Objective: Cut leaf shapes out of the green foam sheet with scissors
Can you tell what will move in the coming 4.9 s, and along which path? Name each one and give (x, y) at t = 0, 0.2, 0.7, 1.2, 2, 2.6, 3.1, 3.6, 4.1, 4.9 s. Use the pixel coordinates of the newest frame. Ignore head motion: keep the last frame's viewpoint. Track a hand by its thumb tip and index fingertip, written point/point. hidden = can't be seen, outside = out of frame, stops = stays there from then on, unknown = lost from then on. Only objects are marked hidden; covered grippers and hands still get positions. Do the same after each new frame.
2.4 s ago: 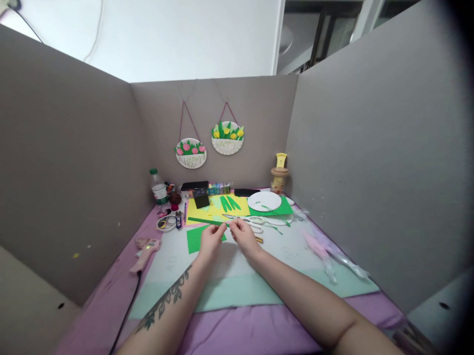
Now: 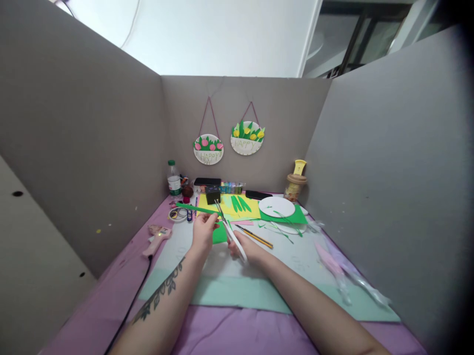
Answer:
narrow green leaf strip: (198, 209) (197, 210) (198, 210) (199, 207) (202, 203) (205, 202) (206, 202) (208, 203) stops

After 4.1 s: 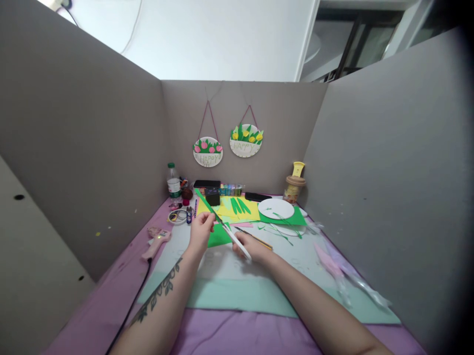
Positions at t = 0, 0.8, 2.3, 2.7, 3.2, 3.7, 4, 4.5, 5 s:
narrow green leaf strip: (208, 205) (210, 208) (212, 212) (212, 213) (215, 217) (217, 219) (217, 220) (218, 221) (220, 224)

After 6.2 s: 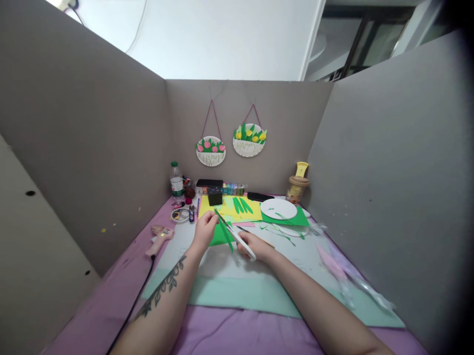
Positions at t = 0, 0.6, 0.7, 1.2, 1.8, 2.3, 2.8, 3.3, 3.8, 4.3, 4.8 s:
narrow green leaf strip: (224, 230) (222, 237) (222, 238) (229, 232) (208, 213) (205, 210) (218, 216) (240, 240) (224, 228) (231, 222) (231, 225)
white-handled scissors: (236, 235) (239, 235) (240, 235) (253, 224) (253, 228) (257, 229) stops
thin green offcut sliver: hidden (227, 232) (227, 233) (224, 233) (218, 236) (218, 236) hidden hidden hidden hidden hidden
left hand: (217, 218)/(215, 223) (218, 220)/(215, 224) (218, 221)/(215, 225) (220, 220)/(218, 224) (200, 211)/(198, 214) (199, 212)/(197, 214) (210, 214)/(207, 216) (238, 230)/(234, 235) (216, 214)/(212, 222) (228, 220)/(226, 223) (237, 229)/(236, 225)
right hand: (239, 251)/(240, 247) (243, 250)/(244, 246) (244, 250)/(245, 246) (251, 230)/(257, 229) (262, 234)/(264, 227) (237, 229)/(234, 228) (266, 216)/(266, 216) (233, 237)/(236, 244) (238, 231)/(237, 235) (241, 233)/(242, 239) (239, 234)/(237, 237)

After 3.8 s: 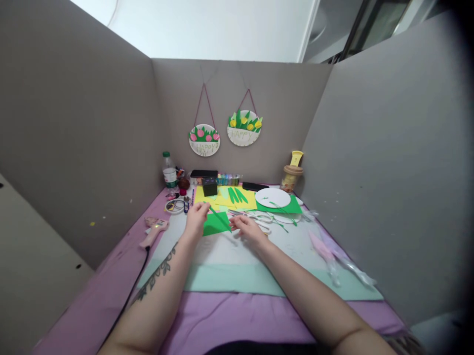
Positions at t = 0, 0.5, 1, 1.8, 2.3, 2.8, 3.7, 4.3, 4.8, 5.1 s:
left hand: (211, 205)/(206, 212) (223, 210)/(221, 213) (232, 219)/(231, 215) (221, 213)/(212, 214) (227, 215)/(219, 215) (214, 208)/(208, 206) (231, 221)/(226, 225) (215, 208)/(209, 215) (215, 207)/(210, 215) (208, 204)/(205, 208)

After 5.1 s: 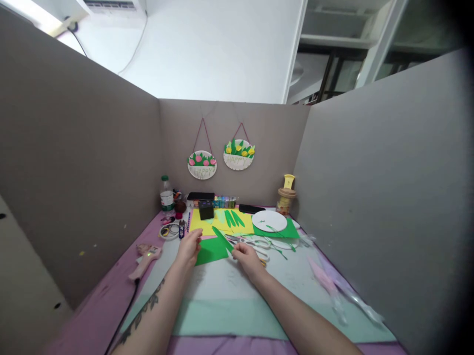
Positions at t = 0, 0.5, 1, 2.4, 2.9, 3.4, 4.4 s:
narrow green leaf strip: (224, 240) (224, 244) (212, 236) (226, 244) (216, 240) (219, 241) (224, 246)
left hand: (205, 229)/(201, 233) (230, 248)/(220, 254) (215, 233)/(207, 243) (229, 246)/(220, 252) unknown

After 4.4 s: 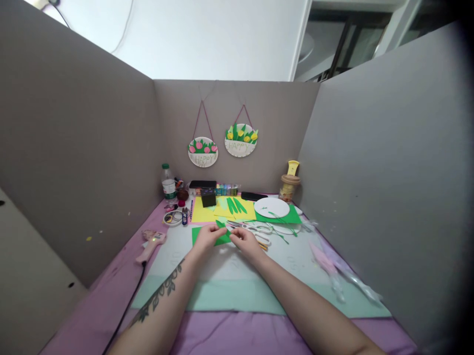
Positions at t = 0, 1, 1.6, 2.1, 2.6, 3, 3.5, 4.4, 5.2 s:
narrow green leaf strip: (225, 231) (219, 228) (219, 231) (242, 206) stops
left hand: (228, 229)/(218, 236) (218, 220)/(209, 229) (214, 218)/(208, 227) (197, 212)/(197, 217) (200, 212)/(199, 218) (207, 240)/(213, 240) (207, 246)/(210, 247) (196, 246)/(198, 249) (198, 248)/(200, 249)
right hand: (231, 236)/(233, 238) (231, 238)/(233, 242) (229, 237)/(231, 240) (246, 215)/(246, 217) (243, 208)/(242, 209) (234, 244)/(227, 247) (229, 248)/(223, 250) (226, 237)/(224, 241) (226, 239)/(225, 240)

